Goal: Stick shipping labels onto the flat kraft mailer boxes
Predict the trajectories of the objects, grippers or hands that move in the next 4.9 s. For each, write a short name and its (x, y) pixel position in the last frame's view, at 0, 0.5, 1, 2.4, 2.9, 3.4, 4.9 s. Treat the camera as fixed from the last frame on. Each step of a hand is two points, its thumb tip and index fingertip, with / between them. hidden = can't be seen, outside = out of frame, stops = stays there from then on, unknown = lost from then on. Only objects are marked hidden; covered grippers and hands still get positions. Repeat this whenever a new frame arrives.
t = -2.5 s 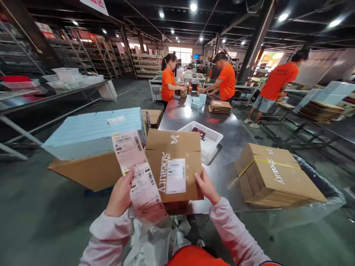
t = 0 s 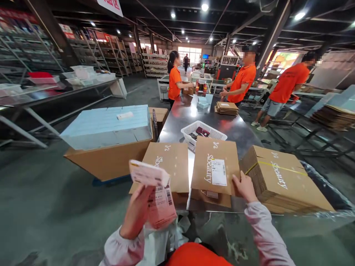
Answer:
strip of shipping labels: (155, 192) (182, 228) (170, 214) (137, 201) (160, 166) hidden (139, 230)
flat kraft mailer box: (216, 166) (216, 185) (216, 185) (216, 185) (216, 185) (216, 185) hidden
flat kraft mailer box: (165, 166) (165, 166) (165, 166) (165, 166) (166, 168) (182, 156) (210, 187)
left hand: (159, 183)/(159, 182) (179, 217)/(175, 203) (166, 205)/(167, 203) (136, 190)/(140, 194) (152, 159)/(156, 160) unknown

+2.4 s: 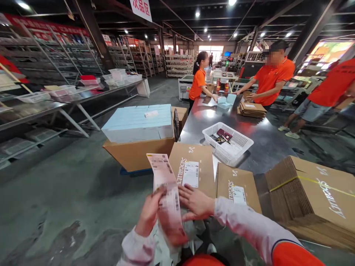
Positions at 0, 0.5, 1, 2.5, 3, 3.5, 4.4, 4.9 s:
strip of shipping labels: (168, 198) (189, 166) hidden (168, 226) (174, 215) (180, 203) (192, 206) (177, 215)
flat kraft mailer box: (191, 168) (192, 169) (210, 159) (239, 196) (239, 196) hidden hidden hidden
flat kraft mailer box: hidden hidden hidden (184, 170) (188, 169) (241, 183) (243, 190) (243, 190)
left hand: (168, 188)/(170, 191) (182, 158)/(184, 160) unknown
right hand: (182, 207)/(177, 189) (206, 183)/(210, 172) (232, 179)/(232, 170) (184, 162)/(190, 152) (201, 181)/(202, 181) (244, 195)/(258, 182) (192, 175)/(193, 175) (181, 188)/(180, 172)

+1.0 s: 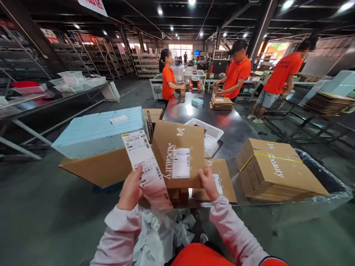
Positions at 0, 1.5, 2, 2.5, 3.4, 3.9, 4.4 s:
strip of shipping labels: hidden (141, 232) (143, 219) (146, 205) (164, 204) (149, 218) hidden
flat kraft mailer box: (179, 155) (209, 183) (209, 183) hidden hidden hidden hidden
flat kraft mailer box: hidden (158, 172) (161, 170) (210, 171) (208, 176) stops
flat kraft mailer box: hidden hidden hidden (161, 169) (161, 169) (161, 169) (171, 169)
right hand: (200, 169)/(202, 161) (157, 164)/(163, 152) (174, 178)/(175, 178) (211, 181)/(224, 167) (162, 175)/(164, 175) (154, 190)/(153, 175) (186, 176)/(192, 169)

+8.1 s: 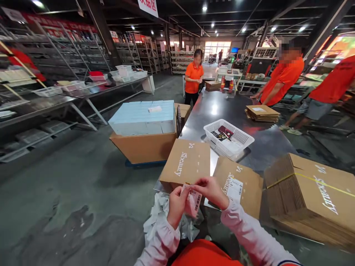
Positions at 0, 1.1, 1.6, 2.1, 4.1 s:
strip of shipping labels: (192, 201) (175, 159) (206, 186) (194, 202) (197, 196)
flat kraft mailer box: (186, 163) (193, 163) (240, 181) (240, 181) hidden
left hand: (192, 188)/(189, 195) (175, 152)/(178, 155) (203, 188)/(202, 185) (192, 192)/(190, 199) (196, 190)/(195, 186)
right hand: (190, 184)/(192, 185) (206, 171)/(213, 166) (219, 189)/(221, 180) (193, 191)/(193, 191) (193, 195)/(193, 183)

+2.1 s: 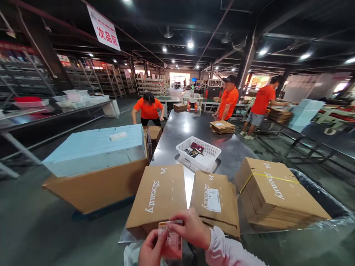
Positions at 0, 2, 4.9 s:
strip of shipping labels: (171, 239) (174, 230) hidden
left hand: (167, 228)/(167, 237) (171, 223)/(172, 218) (77, 136)/(79, 137)
right hand: (168, 226)/(168, 225) (169, 231)/(169, 215) (56, 145)/(56, 150)

